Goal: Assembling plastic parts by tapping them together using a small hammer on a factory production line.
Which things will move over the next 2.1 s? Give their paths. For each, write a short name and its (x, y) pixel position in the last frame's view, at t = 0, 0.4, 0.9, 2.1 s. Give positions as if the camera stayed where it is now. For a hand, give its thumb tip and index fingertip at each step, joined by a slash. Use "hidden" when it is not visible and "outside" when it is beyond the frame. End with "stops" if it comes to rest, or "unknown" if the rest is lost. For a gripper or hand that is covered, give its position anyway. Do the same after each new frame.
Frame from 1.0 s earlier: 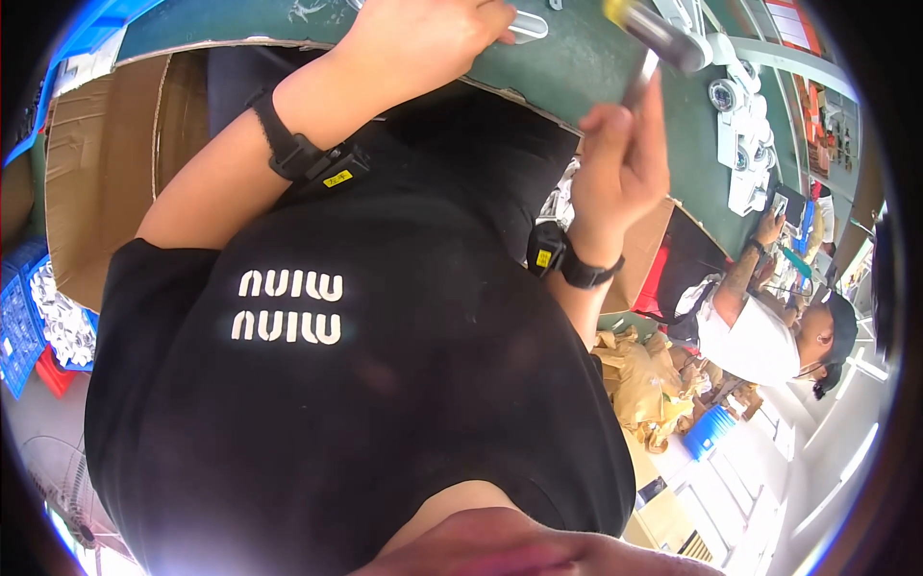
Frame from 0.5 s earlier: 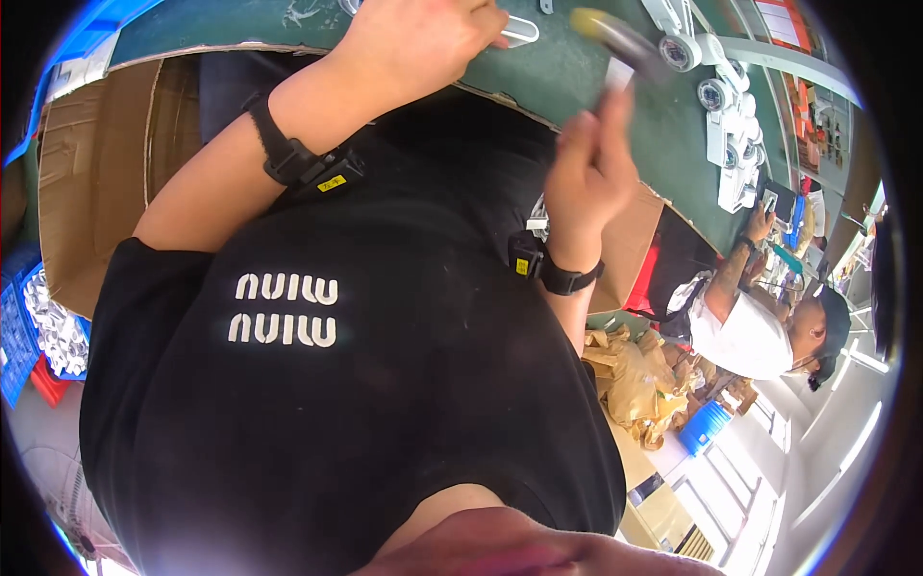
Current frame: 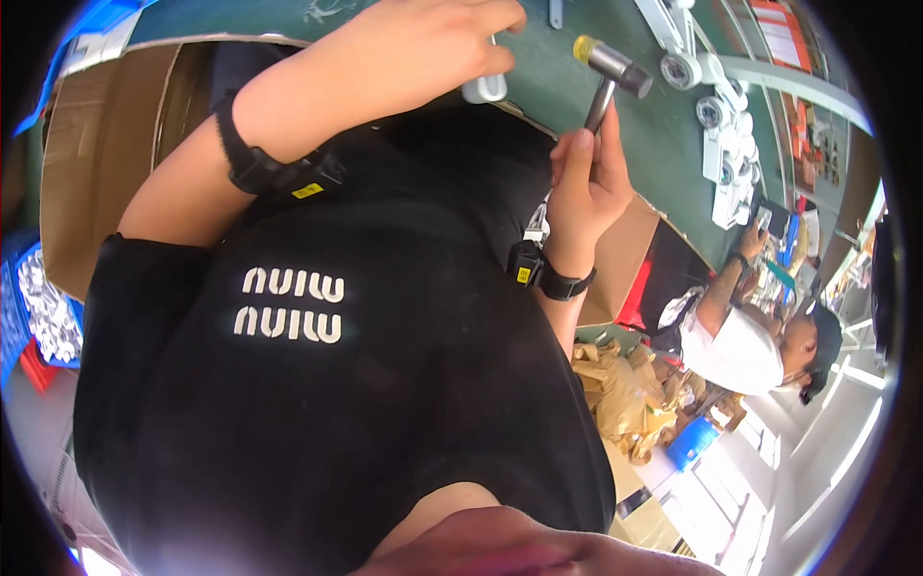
small hammer with yellow tip: (604, 91) (548, 70) (507, 34) (695, 81)
white plastic arm with round head: (483, 65) (480, 37) (490, 21) (495, 11)
left hand: (484, 52)/(495, 40) (442, 32)/outside (450, 25)/outside (453, 33)/outside
right hand: (578, 132)/(599, 99) (539, 118)/(558, 78) (520, 90)/(535, 47) (599, 102)/(643, 69)

